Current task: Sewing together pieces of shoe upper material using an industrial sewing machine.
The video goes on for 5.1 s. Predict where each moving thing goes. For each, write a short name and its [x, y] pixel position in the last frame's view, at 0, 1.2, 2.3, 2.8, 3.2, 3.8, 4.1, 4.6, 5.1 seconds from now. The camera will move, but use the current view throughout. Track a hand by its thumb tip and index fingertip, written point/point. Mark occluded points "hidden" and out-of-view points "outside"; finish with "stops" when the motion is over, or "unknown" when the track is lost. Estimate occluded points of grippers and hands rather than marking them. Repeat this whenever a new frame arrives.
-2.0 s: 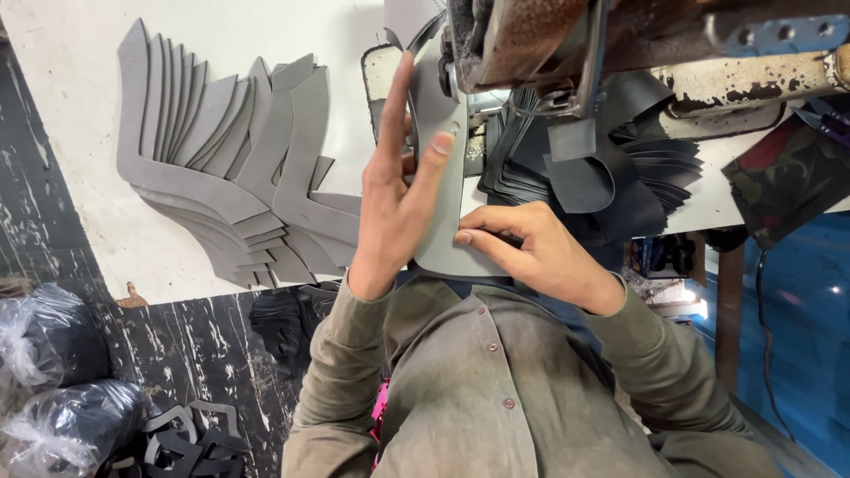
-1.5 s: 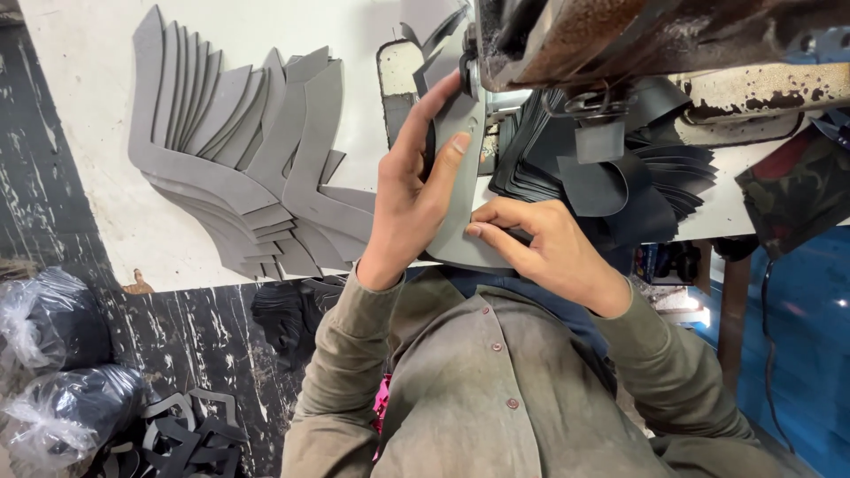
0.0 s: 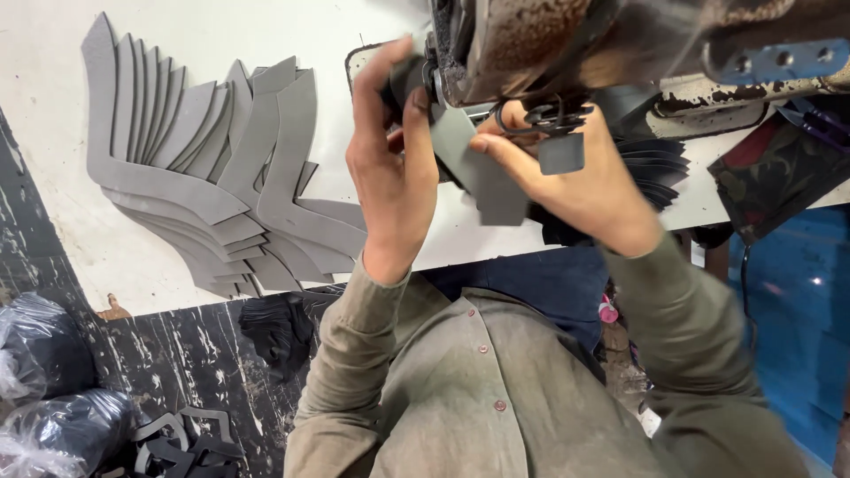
gray shoe upper piece with black backing: [462, 149] [408, 101] [390, 34] [395, 42] stops
small white sticker: hidden hidden [472, 172] [467, 168] [428, 125] [368, 60] [389, 68] hidden hidden
left hand: [420, 100]/[409, 62] [412, 157]/[407, 110] [418, 76]/[409, 59] [465, 180]/[458, 169] [393, 102]/[395, 99] [370, 79]/[372, 49] [376, 69]/[395, 64] [398, 65]/[416, 67] [394, 76]/[410, 83]
right hand: [478, 148]/[496, 145] [444, 178]/[434, 183] [511, 140]/[486, 146] [522, 173]/[485, 160] [630, 134]/[607, 128] [606, 132]/[616, 133] stops

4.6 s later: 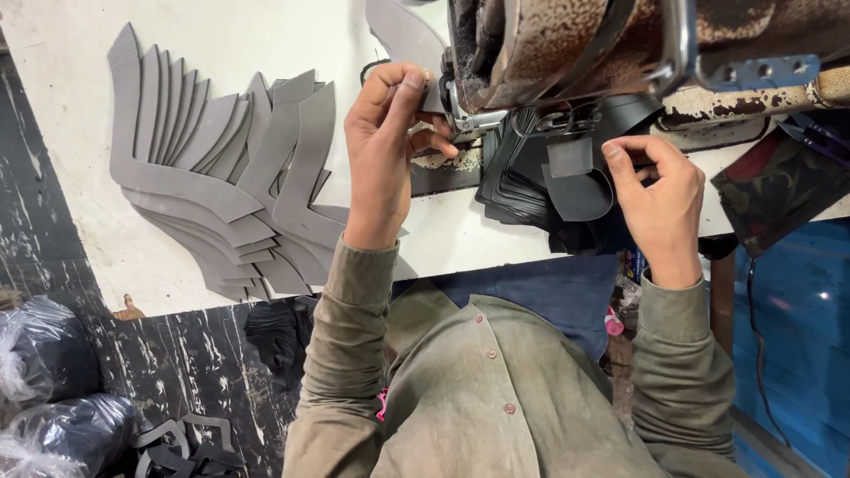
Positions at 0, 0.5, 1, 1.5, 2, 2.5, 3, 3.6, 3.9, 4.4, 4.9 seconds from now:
gray V-shaped shoe upper piece: [291, 214] [291, 214] [291, 214] [291, 214] [277, 241] [401, 284] [446, 358] [442, 332] [422, 308] [410, 298] [426, 285]
black V-shaped shoe upper piece: [580, 197] [580, 197] [580, 197] [603, 182] [591, 196] [445, 221] [439, 337] [436, 329] [415, 196] [402, 166] [404, 162]
left hand: [411, 79]/[428, 81] [407, 90]/[422, 96] [424, 88]/[417, 35] [324, 201]/[276, 169] [301, 213]/[287, 195] [402, 250]/[406, 243] [396, 226]/[437, 211] [436, 189]/[447, 152] [450, 183]/[443, 146] [439, 150]/[431, 124] [448, 158]/[431, 117]
right hand: [609, 145]/[615, 145] [608, 149]/[616, 147] [618, 144]/[623, 146] [614, 140]/[628, 141] [615, 192]/[617, 175] [426, 271]/[426, 263] [471, 313]/[466, 306] [477, 302]/[474, 303] [446, 281]/[446, 281] [435, 278]/[439, 279] [451, 264]/[447, 258]

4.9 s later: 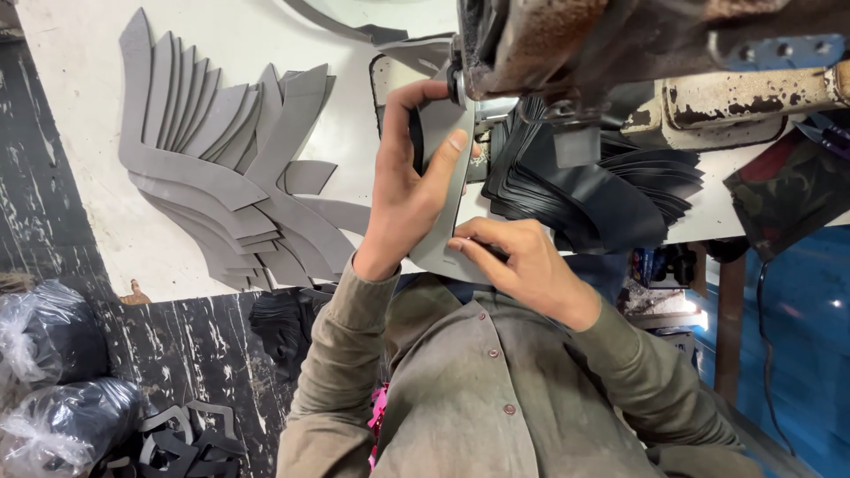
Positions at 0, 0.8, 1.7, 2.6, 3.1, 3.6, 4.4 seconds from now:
gray V-shaped shoe upper piece: [434, 244] [451, 156] [454, 94] [448, 117] [434, 84] [417, 45] [443, 48]
black V-shaped shoe upper piece: [416, 139] [432, 192] hidden hidden hidden hidden hidden
fanned stack of gray pieces: [193, 163] [193, 163] [193, 163] [193, 163] [193, 163] [193, 163] [240, 144]
black V-shaped shoe upper piece: [611, 206] [611, 206] [611, 206] [611, 206] [611, 206] [611, 206] [600, 189]
left hand: [461, 137]/[445, 94] [473, 181]/[450, 141] [456, 129]/[442, 80] [443, 142]/[436, 88] [440, 161]/[435, 112] [439, 100]/[428, 74] [223, 143]/[181, 125]
right hand: [459, 246]/[455, 241] [503, 157]/[501, 143] [490, 171]/[483, 168] [475, 165]/[466, 166] [477, 155]/[464, 155] [478, 132]/[469, 129] [588, 184]/[620, 167]

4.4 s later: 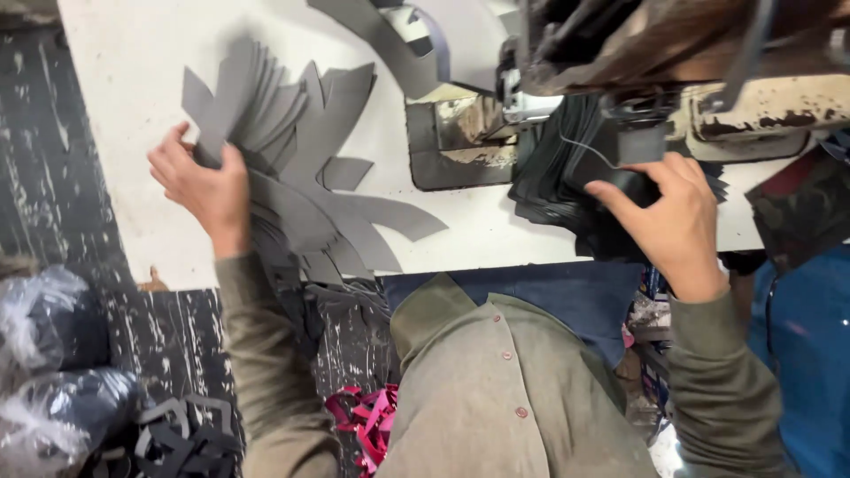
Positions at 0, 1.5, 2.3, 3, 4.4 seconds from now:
fanned stack of gray pieces: [252, 153] [283, 183] stops
black V-shaped shoe upper piece: [611, 193] [557, 241] [655, 228] hidden [715, 125]
gray V-shaped shoe upper piece: [305, 179] [305, 179] [342, 210] [304, 250] [485, 321]
black V-shaped shoe upper piece: hidden hidden [564, 208] [546, 177] [463, 328]
left hand: [234, 152]/[192, 135] [529, 287]/[515, 233] [357, 206]/[308, 185] [292, 223]/[296, 213] [432, 204]/[468, 183]
right hand: [598, 189]/[629, 171] [604, 239]/[606, 247] [682, 250]/[687, 271] [548, 210]/[555, 204] [500, 307]/[505, 302]

